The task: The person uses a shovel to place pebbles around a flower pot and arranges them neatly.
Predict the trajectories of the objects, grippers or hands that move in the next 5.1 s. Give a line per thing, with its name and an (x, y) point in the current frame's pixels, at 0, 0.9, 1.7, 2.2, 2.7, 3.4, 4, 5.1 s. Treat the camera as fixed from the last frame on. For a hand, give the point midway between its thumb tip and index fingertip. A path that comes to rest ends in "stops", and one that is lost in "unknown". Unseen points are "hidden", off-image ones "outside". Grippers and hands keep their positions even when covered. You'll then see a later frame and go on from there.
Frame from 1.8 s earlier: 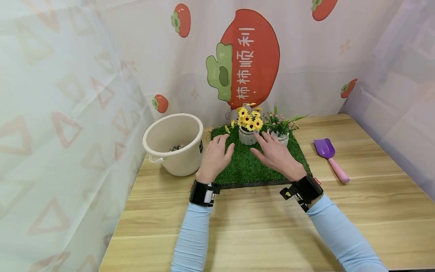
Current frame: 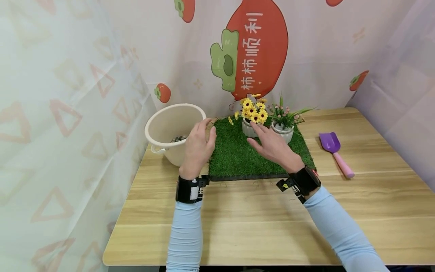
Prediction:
left hand: (209, 123) (190, 122) (171, 122) (149, 123) (139, 127) (136, 129) (133, 129) (139, 127)
right hand: (247, 132) (240, 126) (238, 122) (234, 119) (232, 117) (222, 117) (216, 116) (207, 116)

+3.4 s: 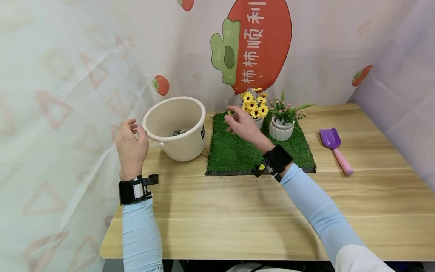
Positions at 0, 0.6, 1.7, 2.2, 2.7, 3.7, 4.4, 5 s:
right hand: (222, 112) (216, 110) (206, 111) (205, 111) (203, 112) (196, 115) (195, 116) (197, 118)

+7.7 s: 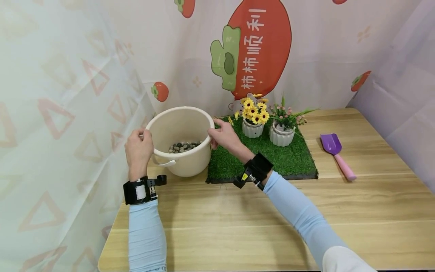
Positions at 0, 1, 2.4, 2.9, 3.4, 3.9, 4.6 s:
cream plastic bucket with pebbles: (181, 141) (196, 143) (213, 146) (213, 148) stops
left hand: (141, 129) (155, 132) (176, 136) (177, 138) (177, 138) (177, 134) (179, 129)
right hand: (205, 125) (218, 123) (238, 125) (239, 127) (240, 129) (243, 129) (261, 135)

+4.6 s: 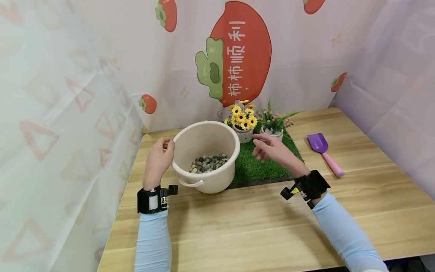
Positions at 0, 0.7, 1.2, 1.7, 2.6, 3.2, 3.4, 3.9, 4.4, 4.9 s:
right hand: (251, 139) (279, 146) (294, 148) (312, 146) (320, 151) (323, 155) (324, 157) (324, 164) (325, 165) (327, 159)

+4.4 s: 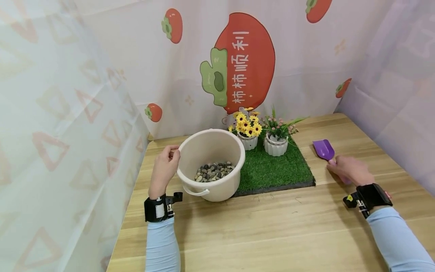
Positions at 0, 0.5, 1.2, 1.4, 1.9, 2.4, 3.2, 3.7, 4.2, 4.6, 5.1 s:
purple shovel with pink handle: (330, 160) (330, 160) (335, 161) (336, 160) (337, 158) (338, 155) (340, 154) (344, 157) (345, 159) (340, 157) (329, 149)
right hand: (331, 171) (334, 166) (338, 166) (339, 165) (341, 162) (342, 156) (344, 149) (350, 139) (349, 141) (345, 137) (336, 126)

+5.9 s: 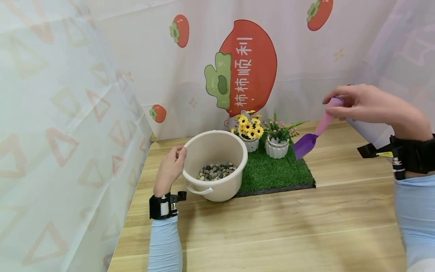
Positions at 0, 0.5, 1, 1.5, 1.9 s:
purple shovel with pink handle: (317, 134) (313, 125) (298, 120) (276, 116) (259, 119)
right hand: (324, 108) (318, 98) (300, 91) (272, 87) (255, 91)

